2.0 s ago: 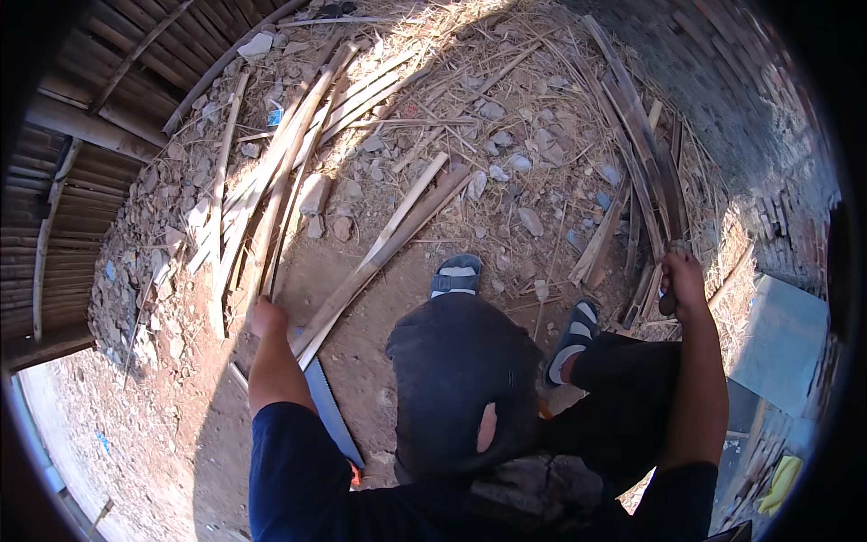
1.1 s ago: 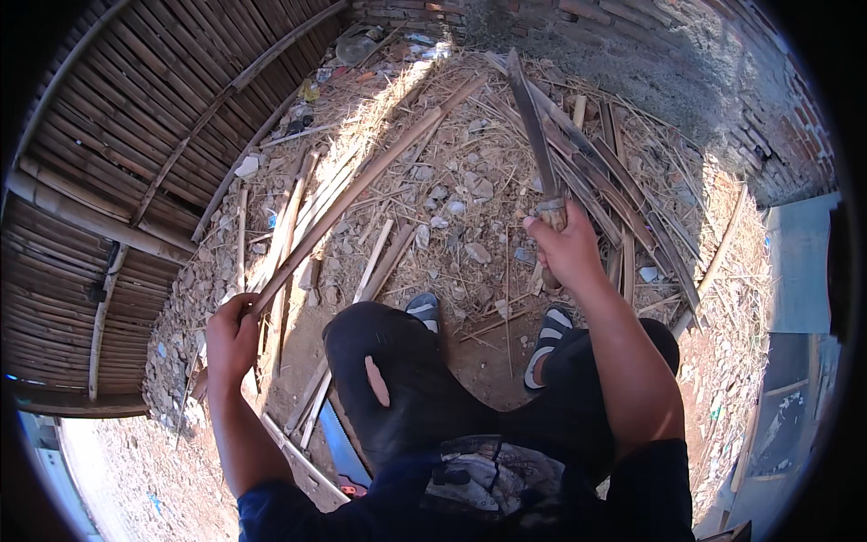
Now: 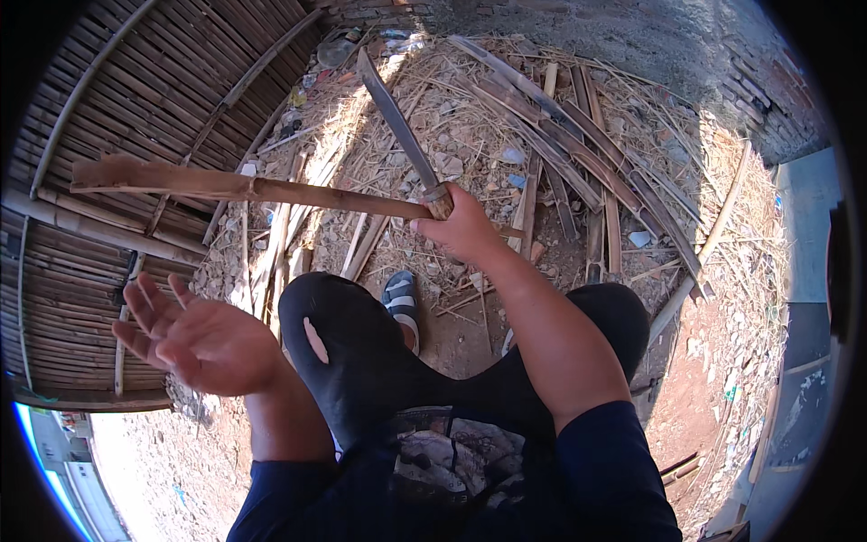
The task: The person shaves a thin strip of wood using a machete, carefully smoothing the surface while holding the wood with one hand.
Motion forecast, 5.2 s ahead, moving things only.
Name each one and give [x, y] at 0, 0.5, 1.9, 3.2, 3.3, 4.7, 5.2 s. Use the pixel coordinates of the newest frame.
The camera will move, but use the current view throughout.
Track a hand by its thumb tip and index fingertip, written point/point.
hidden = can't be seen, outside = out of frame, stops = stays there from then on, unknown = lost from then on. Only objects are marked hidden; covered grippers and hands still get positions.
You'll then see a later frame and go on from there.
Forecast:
machete with wooden handle: [413, 149] [428, 155] [463, 196] [444, 174] [441, 178] [466, 205] [460, 245]
long thin bamboo strip: [312, 195] [332, 156] [278, 178] [287, 180] [288, 178] [308, 169] [310, 171]
left hand: [153, 362]/[117, 315] [188, 130]/[267, 79] [167, 177]/[214, 164] [172, 143]/[201, 151] [173, 133]/[203, 143] [217, 125]/[250, 133] [229, 127]/[251, 135]
right hand: [416, 223]/[431, 201] [428, 221]/[437, 199] [469, 232]/[489, 229] [438, 229]/[456, 225] [434, 229]/[452, 220] [454, 247]/[469, 238] [458, 277]/[472, 268]

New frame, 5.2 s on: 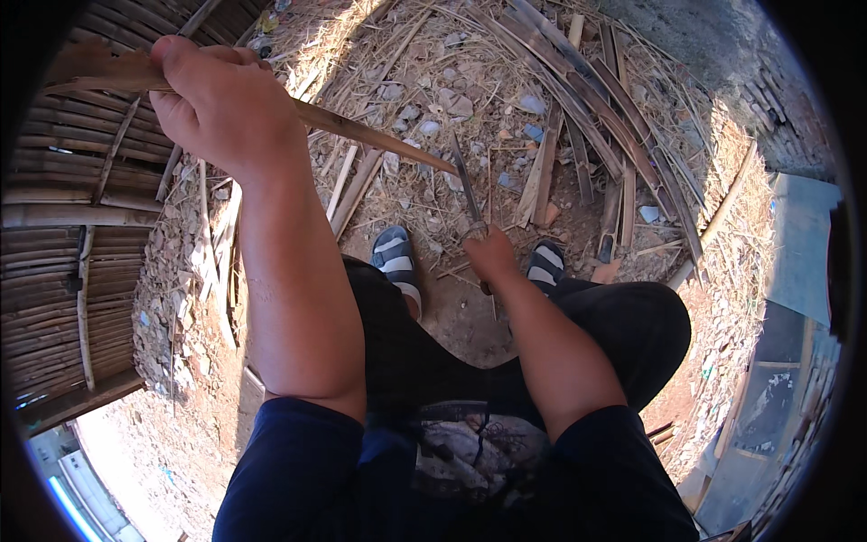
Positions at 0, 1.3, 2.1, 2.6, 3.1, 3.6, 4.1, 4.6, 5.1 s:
machete with wooden handle: [471, 203] [473, 215] [472, 212] [571, 96] [676, 383] [613, 432] [604, 437] [653, 413] [658, 408]
long thin bamboo strip: [312, 115] [311, 119] [312, 118] [307, 119] [307, 119] [334, 116] [315, 123] stops
left hand: [165, 46]/[204, 57] [172, 52]/[204, 61] [176, 55]/[200, 58] [181, 57]/[192, 57] [172, 58]/[182, 55] [185, 34]/[182, 37] [174, 55]/[169, 60] [172, 55]/[166, 66] [172, 56]/[165, 68]
right hand: [470, 243]/[483, 230] [473, 254]/[483, 247] [469, 254]/[479, 249] [537, 136]/[541, 145] [656, 408]/[652, 405] [592, 479]/[594, 462] [582, 490]/[585, 475] [616, 477]/[623, 471] [622, 473]/[627, 466]

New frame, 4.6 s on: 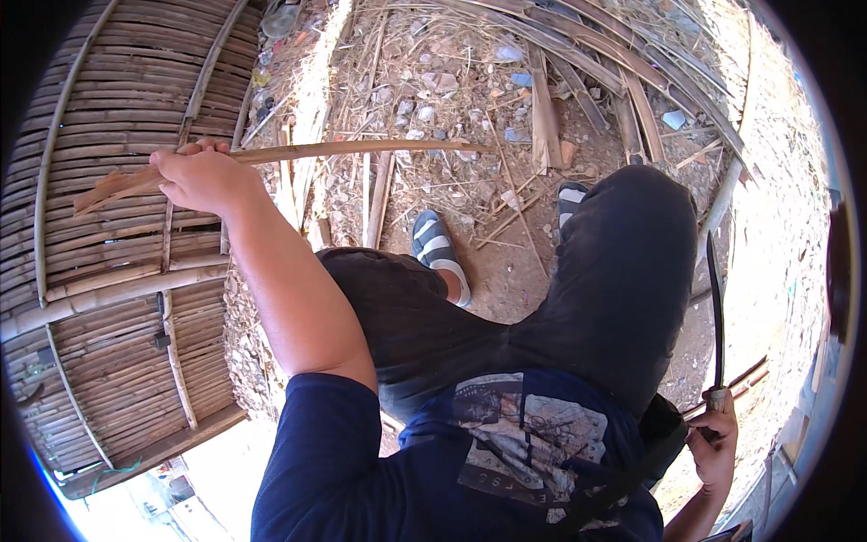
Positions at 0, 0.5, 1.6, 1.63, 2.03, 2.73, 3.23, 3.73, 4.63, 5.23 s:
machete with wooden handle: [719, 346] [723, 338] [485, 76] [489, 82] [468, 168] [485, 179] [462, 148] [466, 110] [481, 182] [364, 65]
long thin bamboo strip: [278, 153] [279, 154] [270, 157] [282, 143] [261, 159] [263, 160] [264, 166] [264, 160] [269, 165] [252, 141]
left hand: [158, 155]/[163, 160] [158, 156]/[163, 161] [162, 148]/[184, 146] [162, 143]/[186, 141] [161, 160]/[183, 158] [162, 163]/[183, 160] [165, 166]/[175, 161] [164, 169]/[183, 164] [167, 165]/[185, 163] [163, 137]/[190, 141]
right hand: [684, 433]/[692, 425] [689, 428]/[695, 418] [508, 138]/[527, 136] [497, 138]/[516, 136] [483, 207]/[496, 190] [497, 214]/[508, 203] [477, 198]/[490, 186] [465, 165]/[478, 156] [497, 211]/[509, 204] [380, 133]/[383, 111]

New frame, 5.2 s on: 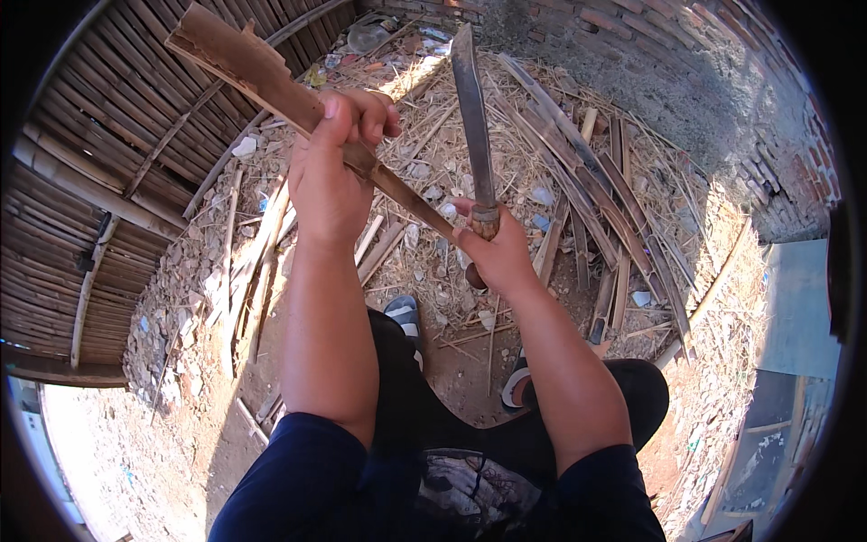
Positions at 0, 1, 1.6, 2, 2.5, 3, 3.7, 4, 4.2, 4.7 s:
machete with wooden handle: [481, 165] [685, 103] [552, 213] [517, 267] [500, 247] [476, 281] [502, 244] [483, 287] [493, 254] [484, 288]
long thin bamboo strip: [373, 171] [531, 123] [366, 165] [326, 154] [388, 191] [413, 206] [424, 206] [425, 206] [428, 208] [419, 206]
left hand: [333, 102]/[352, 133] [527, 219]/[504, 198] [251, 153]/[286, 114] [328, 110]/[351, 152] [319, 104]/[349, 146] [353, 120]/[376, 155] [357, 116]/[383, 149] [359, 121]/[383, 154] [363, 122]/[383, 153] [351, 124]/[373, 153]
right hand: [461, 232]/[467, 212] [624, 88]/[629, 92] [526, 209]/[520, 215] [496, 291]/[500, 296] [484, 285]/[501, 284] [467, 317]/[482, 311] [479, 299]/[492, 294] [477, 320]/[488, 316] [480, 294]/[491, 289] [477, 324]/[489, 319]

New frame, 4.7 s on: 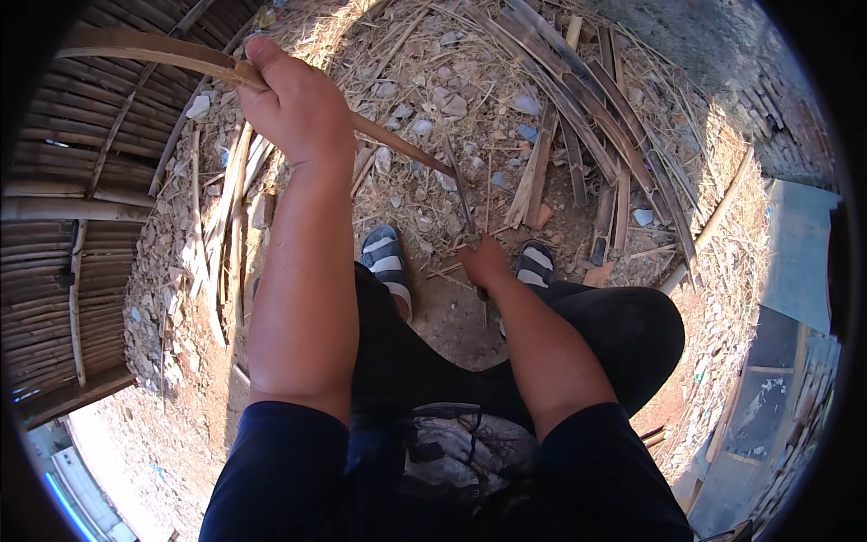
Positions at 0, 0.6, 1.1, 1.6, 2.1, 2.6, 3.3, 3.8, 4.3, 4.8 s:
machete with wooden handle: [465, 210] [469, 219] [464, 143] [467, 220] [468, 211] [474, 173] [483, 136] [467, 200] [515, 140] [452, 172]
long thin bamboo strip: [356, 122] [360, 122] [357, 121] [344, 122] [301, 107] [308, 115] [302, 121] [306, 116] [297, 107] [303, 108]
left hand: [253, 46]/[288, 72] [256, 46]/[290, 69] [257, 43]/[288, 68] [250, 47]/[283, 74] [192, 47]/[244, 66] [210, 50]/[245, 73] [204, 59]/[242, 78] [208, 57]/[242, 77] [198, 52]/[219, 62] [202, 56]/[237, 78]
right hand: [461, 250]/[474, 244] [466, 252]/[479, 243] [454, 203]/[470, 195] [464, 254]/[479, 242] [459, 240]/[465, 240] [462, 228]/[477, 219] [457, 206]/[470, 194] [460, 240]/[474, 236] [486, 180]/[492, 183] [453, 219]/[467, 212]

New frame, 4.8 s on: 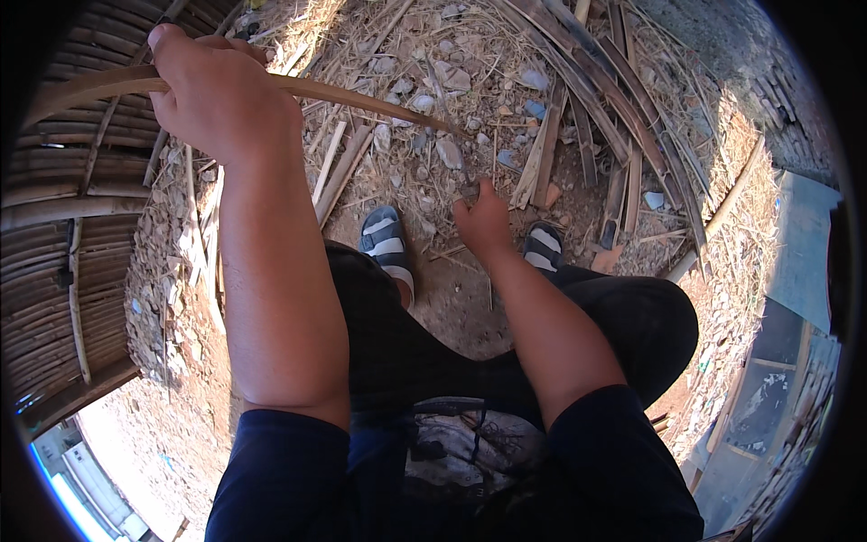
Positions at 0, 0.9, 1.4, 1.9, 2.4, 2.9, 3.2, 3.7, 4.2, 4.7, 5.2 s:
machete with wooden handle: [457, 149] [490, 200] [457, 133] [452, 136] [411, 150] [408, 142] [397, 130] [419, 149] [433, 161] [389, 145] [382, 130]
long thin bamboo strip: [284, 84] [289, 80] [274, 85] [251, 60] [257, 87] [259, 89] [263, 81] [255, 90] [266, 90] stops
left hand: [167, 38]/[207, 56] [185, 33]/[221, 46] [105, 104]/[199, 57] [101, 83]/[180, 38] [103, 115]/[171, 73] [101, 118]/[178, 79] [104, 107]/[181, 67] [102, 121]/[179, 85] [102, 119]/[185, 80] stops
right hand: [458, 199]/[473, 191] [478, 237]/[487, 232] [450, 188]/[463, 177] [449, 190]/[461, 178] [428, 205]/[441, 189] [422, 202]/[436, 185] [412, 197]/[424, 181] [433, 206]/[445, 191] [438, 211]/[452, 197] [424, 206]/[438, 185] [413, 197]/[424, 177]

